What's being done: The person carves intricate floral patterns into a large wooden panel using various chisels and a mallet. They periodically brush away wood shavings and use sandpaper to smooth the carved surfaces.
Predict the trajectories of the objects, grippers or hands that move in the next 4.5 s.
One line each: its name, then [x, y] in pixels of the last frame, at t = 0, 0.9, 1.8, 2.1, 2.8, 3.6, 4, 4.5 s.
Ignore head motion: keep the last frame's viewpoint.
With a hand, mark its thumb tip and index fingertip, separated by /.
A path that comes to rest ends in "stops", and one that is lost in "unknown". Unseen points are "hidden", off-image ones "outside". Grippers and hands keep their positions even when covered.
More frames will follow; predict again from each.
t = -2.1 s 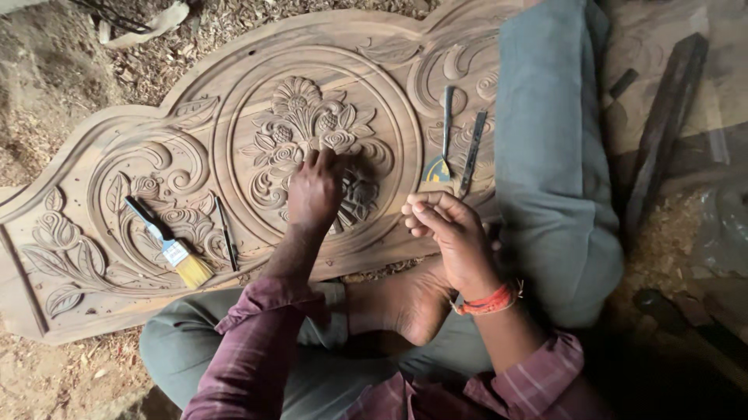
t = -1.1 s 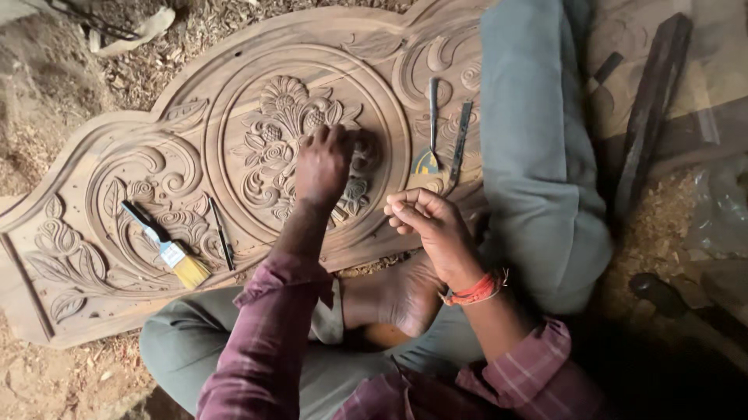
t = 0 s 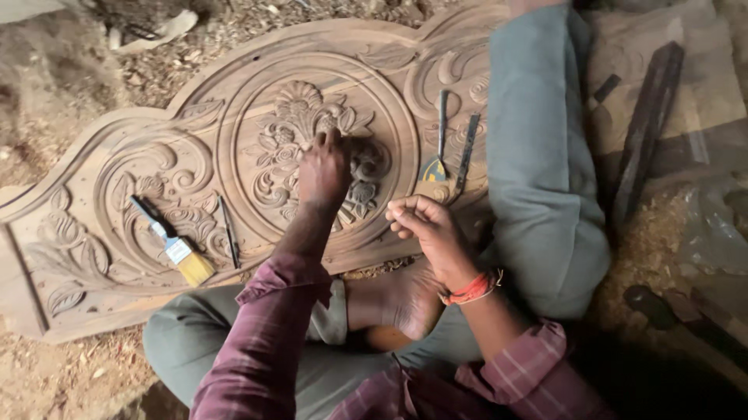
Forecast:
small folded piece of brown sandpaper: hidden hidden hidden hidden hidden hidden [371, 236] [342, 246]
left hand: [345, 157]/[346, 149] [271, 193]/[283, 180] [287, 193]/[292, 186] [309, 165]/[310, 160] [328, 178]/[331, 171] [342, 193]/[345, 182] [364, 243]/[367, 243] [334, 251]/[339, 249]
right hand: [400, 210]/[392, 210] [383, 223]/[379, 224] [381, 223]/[376, 224] [382, 224]/[377, 224] [384, 224]/[379, 223] [386, 225]/[381, 221] [380, 230]/[378, 223] [351, 251]/[347, 240]

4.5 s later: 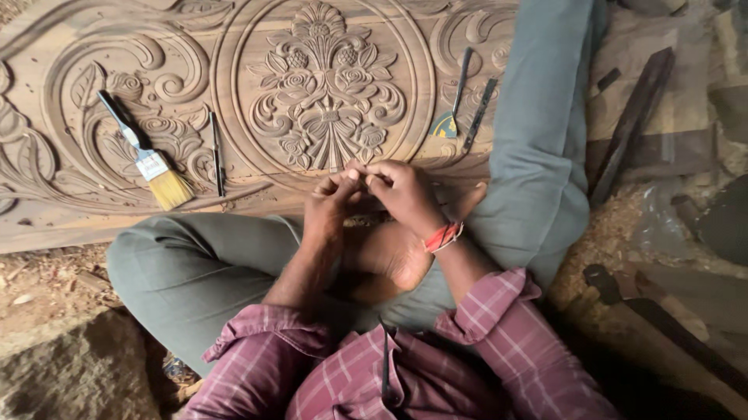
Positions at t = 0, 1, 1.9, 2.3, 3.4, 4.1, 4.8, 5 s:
small folded piece of brown sandpaper: [360, 173] [394, 96] [385, 103] [375, 105] [343, 112] [351, 110] hidden hidden
left hand: [353, 175]/[355, 175] [377, 180]/[380, 177] [384, 183]/[389, 180] stops
right hand: [370, 179]/[367, 168] [401, 95]/[400, 95] [396, 97]/[393, 97] [399, 94]/[395, 91] [347, 116]/[346, 115] [352, 116]/[355, 114] [343, 114]/[346, 112] [342, 111]/[343, 109]

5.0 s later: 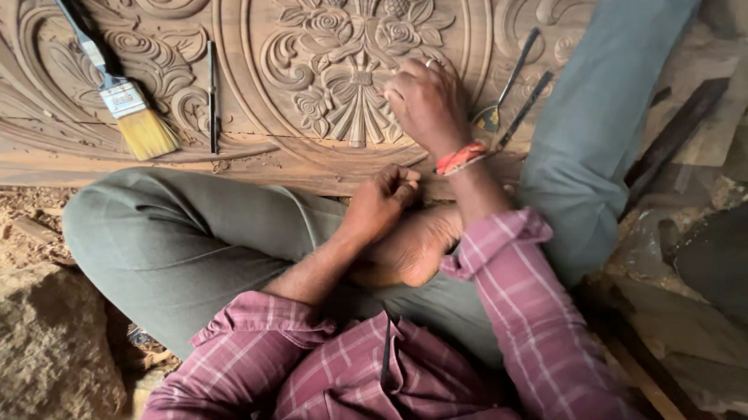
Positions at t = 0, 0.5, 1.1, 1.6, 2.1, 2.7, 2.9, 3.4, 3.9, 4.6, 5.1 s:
small folded piece of brown sandpaper: hidden hidden [376, 128] [368, 106] [362, 92] [368, 134] [360, 92] [363, 103] [360, 124] hidden hidden
left hand: [412, 187]/[415, 182] [415, 204]/[419, 196] [415, 219]/[406, 213] [377, 219]/[369, 216] [362, 209]/[346, 187] [366, 205]/[352, 186] [367, 207]/[355, 188] [367, 211]/[355, 188] [373, 213]/[361, 189] stops
right hand: [394, 96]/[395, 93] [383, 121]/[387, 124] [381, 131]/[381, 131] [378, 112]/[377, 114] [369, 101]/[372, 103] [367, 122]/[370, 123] [366, 110]/[374, 116] [366, 112]/[365, 114] [362, 125]/[367, 129] [360, 117]/[350, 113] [356, 111]/[340, 121]

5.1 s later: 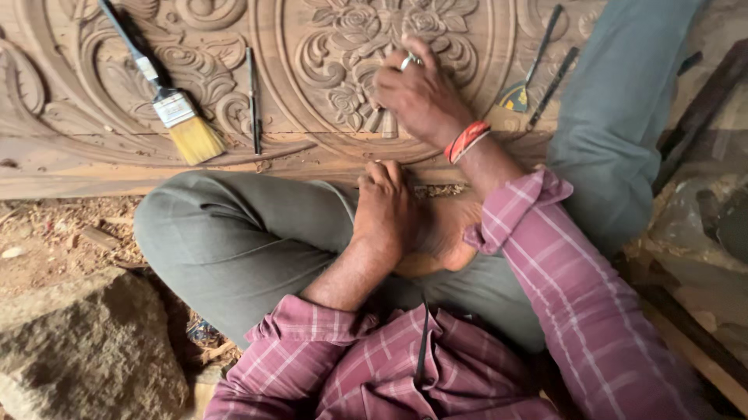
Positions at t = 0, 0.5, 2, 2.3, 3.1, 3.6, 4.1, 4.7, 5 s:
small folded piece of brown sandpaper: hidden hidden [448, 171] [445, 172] [392, 79] [376, 75] [400, 41] hidden hidden
left hand: [408, 203]/[390, 179] [407, 204]/[392, 178] [442, 178]/[447, 169] [438, 179]/[438, 173] [392, 107]/[402, 80] [365, 97]/[377, 81] [393, 60]/[393, 46] [376, 74]/[393, 50] [359, 66]/[370, 48]
right hand: [387, 104]/[371, 115] [387, 89]/[387, 97] [461, 168]/[457, 165] [451, 189]/[448, 176] [493, 134]/[491, 125] [491, 139]/[490, 127] [476, 143]/[477, 130] [471, 151]/[473, 137] [469, 155]/[470, 139]

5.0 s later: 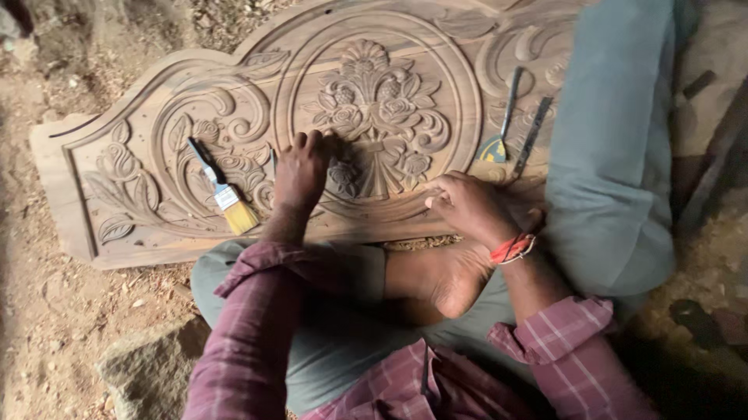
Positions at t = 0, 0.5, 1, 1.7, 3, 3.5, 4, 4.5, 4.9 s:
left hand: [324, 148]/[332, 133] [344, 154]/[345, 137] [320, 160]/[329, 141] [369, 129]/[364, 111] [368, 135]/[364, 135] [384, 90]/[378, 83] [375, 105]/[369, 79] [371, 89]/[371, 77] [378, 74]/[379, 60]

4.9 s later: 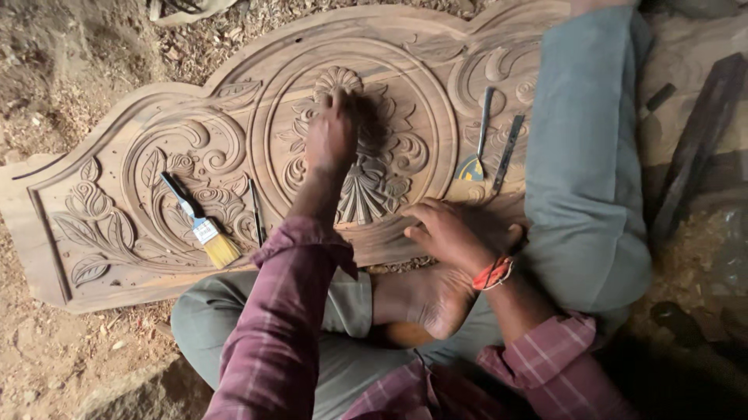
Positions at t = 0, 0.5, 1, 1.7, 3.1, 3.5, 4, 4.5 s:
small folded piece of brown sandpaper: hidden hidden hidden [393, 251] [386, 235] [387, 238] [389, 238] [395, 235]
left hand: [349, 115]/[348, 101] [351, 134]/[350, 116] [343, 158]/[342, 163] [383, 261]/[389, 261] [382, 247]/[383, 227] [381, 246]/[387, 241] [379, 251]/[377, 237] [394, 251]/[393, 252]
right hand: [406, 235]/[405, 216] [406, 232]/[406, 214] [405, 238]/[406, 220] [406, 265]/[402, 241] [403, 248]/[395, 232] [403, 246]/[397, 243] [399, 250]/[397, 241] [401, 248]/[403, 244]

